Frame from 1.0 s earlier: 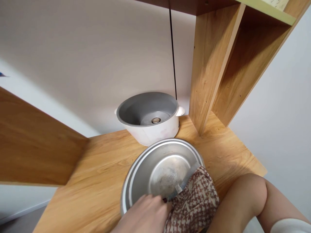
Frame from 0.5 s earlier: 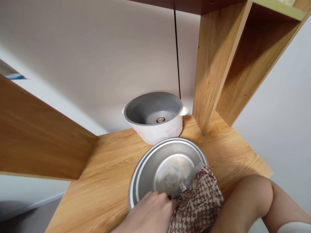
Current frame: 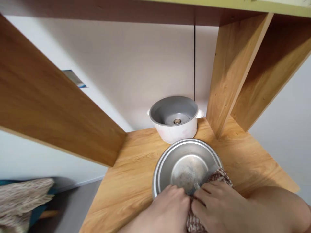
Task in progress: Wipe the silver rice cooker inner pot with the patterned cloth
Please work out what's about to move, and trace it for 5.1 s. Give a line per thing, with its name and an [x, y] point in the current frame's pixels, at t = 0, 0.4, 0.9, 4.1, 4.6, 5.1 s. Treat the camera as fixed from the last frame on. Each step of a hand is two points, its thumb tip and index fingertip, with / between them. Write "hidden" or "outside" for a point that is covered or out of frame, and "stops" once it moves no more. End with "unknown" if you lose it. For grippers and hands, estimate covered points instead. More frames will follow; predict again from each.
brown patterned cloth: [209, 197] [212, 190] [204, 199] [205, 195] stops
left hand: outside/[183, 222] [190, 225]/[181, 219] [189, 219]/[181, 217] outside/[175, 219] [181, 231]/[176, 216] outside/[176, 214]
right hand: [189, 227]/[196, 213] [193, 213]/[199, 209] [205, 209]/[207, 205] [202, 216]/[203, 207] unknown

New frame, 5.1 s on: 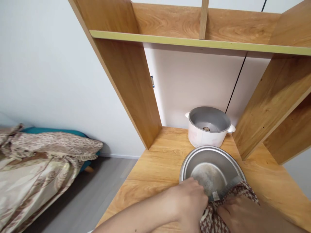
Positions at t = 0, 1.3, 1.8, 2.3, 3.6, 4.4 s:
left hand: outside/[193, 214] outside/[192, 216] [200, 221]/[197, 217] outside/[194, 217] outside/[196, 219] [201, 230]/[197, 220]
right hand: [221, 225]/[224, 224] outside/[221, 219] [218, 222]/[219, 216] [238, 229]/[227, 219] [238, 226]/[232, 231] [223, 223]/[220, 219]

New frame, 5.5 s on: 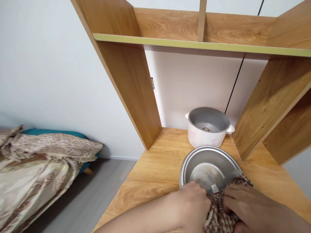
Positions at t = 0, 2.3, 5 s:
left hand: [202, 229]/[195, 218] [204, 232]/[197, 219] outside/[195, 220]
right hand: [243, 228]/[225, 218] [219, 221]/[215, 215] unknown

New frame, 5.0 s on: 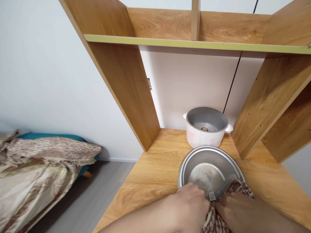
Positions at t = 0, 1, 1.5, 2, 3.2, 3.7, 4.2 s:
brown patterned cloth: hidden [222, 207] [222, 207] [219, 213] [216, 211] stops
left hand: outside/[195, 221] [200, 232]/[194, 219] outside/[193, 219] [193, 232]/[191, 218] outside/[191, 220] [193, 231]/[190, 216] [195, 230]/[191, 218]

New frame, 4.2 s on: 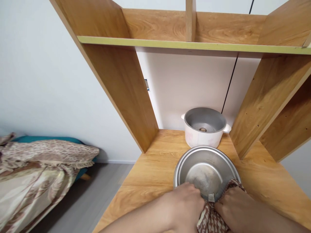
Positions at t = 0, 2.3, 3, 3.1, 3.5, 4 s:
right hand: [216, 228]/[219, 218] [216, 228]/[219, 221] outside/[229, 222] [229, 221]/[225, 222] [224, 228]/[231, 221] outside/[217, 219]

